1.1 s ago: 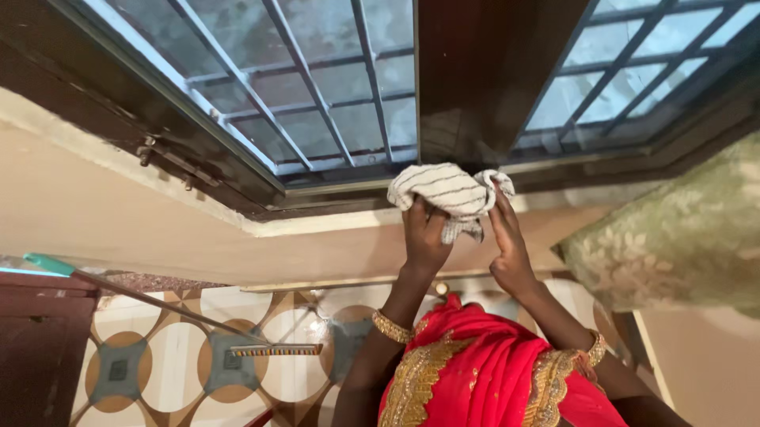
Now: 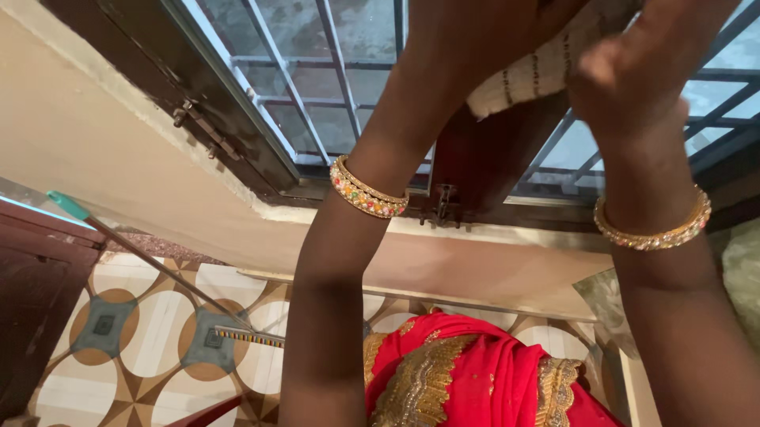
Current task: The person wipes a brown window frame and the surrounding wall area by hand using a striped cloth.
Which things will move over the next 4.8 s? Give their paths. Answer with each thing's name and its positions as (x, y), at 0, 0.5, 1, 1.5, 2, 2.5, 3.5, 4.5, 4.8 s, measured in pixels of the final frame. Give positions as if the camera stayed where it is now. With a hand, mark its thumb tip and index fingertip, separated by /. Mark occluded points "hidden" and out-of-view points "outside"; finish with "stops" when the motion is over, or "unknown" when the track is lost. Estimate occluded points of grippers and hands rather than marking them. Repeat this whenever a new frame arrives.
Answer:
white striped cloth: (540, 65) (522, 47) (482, 173) (582, 152) (636, 150) outside (624, 227) outside outside
green leaf-patterned curtain: (736, 273) (736, 273) (736, 273) (736, 273) (736, 273) outside outside outside outside
right hand: (576, 89)/outside (515, 122)/(622, 31) (485, 183)/(545, 150) (556, 157)/(628, 109) (663, 197)/(719, 150) outside outside outside outside

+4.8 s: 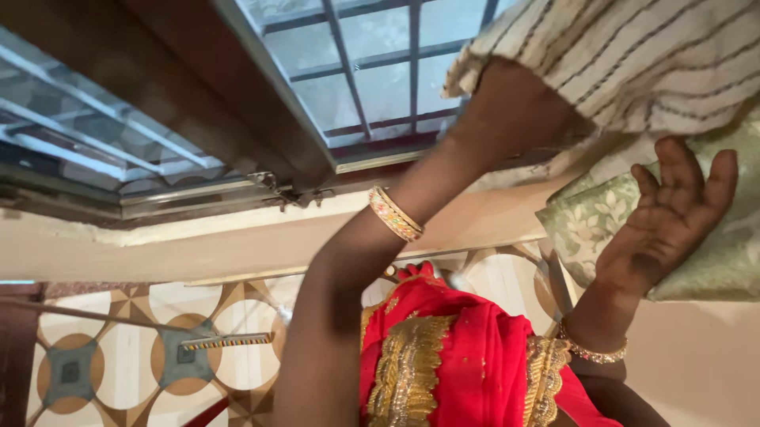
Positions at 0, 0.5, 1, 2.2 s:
white striped cloth: (629, 59) (493, 162) (347, 205) (188, 219)
green leaf-patterned curtain: (701, 243) (659, 202) (581, 185) (581, 185)
left hand: (583, 124)/(577, 102) (497, 183)/(494, 161) (349, 213)/(340, 198) (210, 225)/(190, 217)
right hand: (635, 261)/(725, 164) (558, 221)/(564, 163) (441, 245)/(397, 210) (316, 292)/(261, 286)

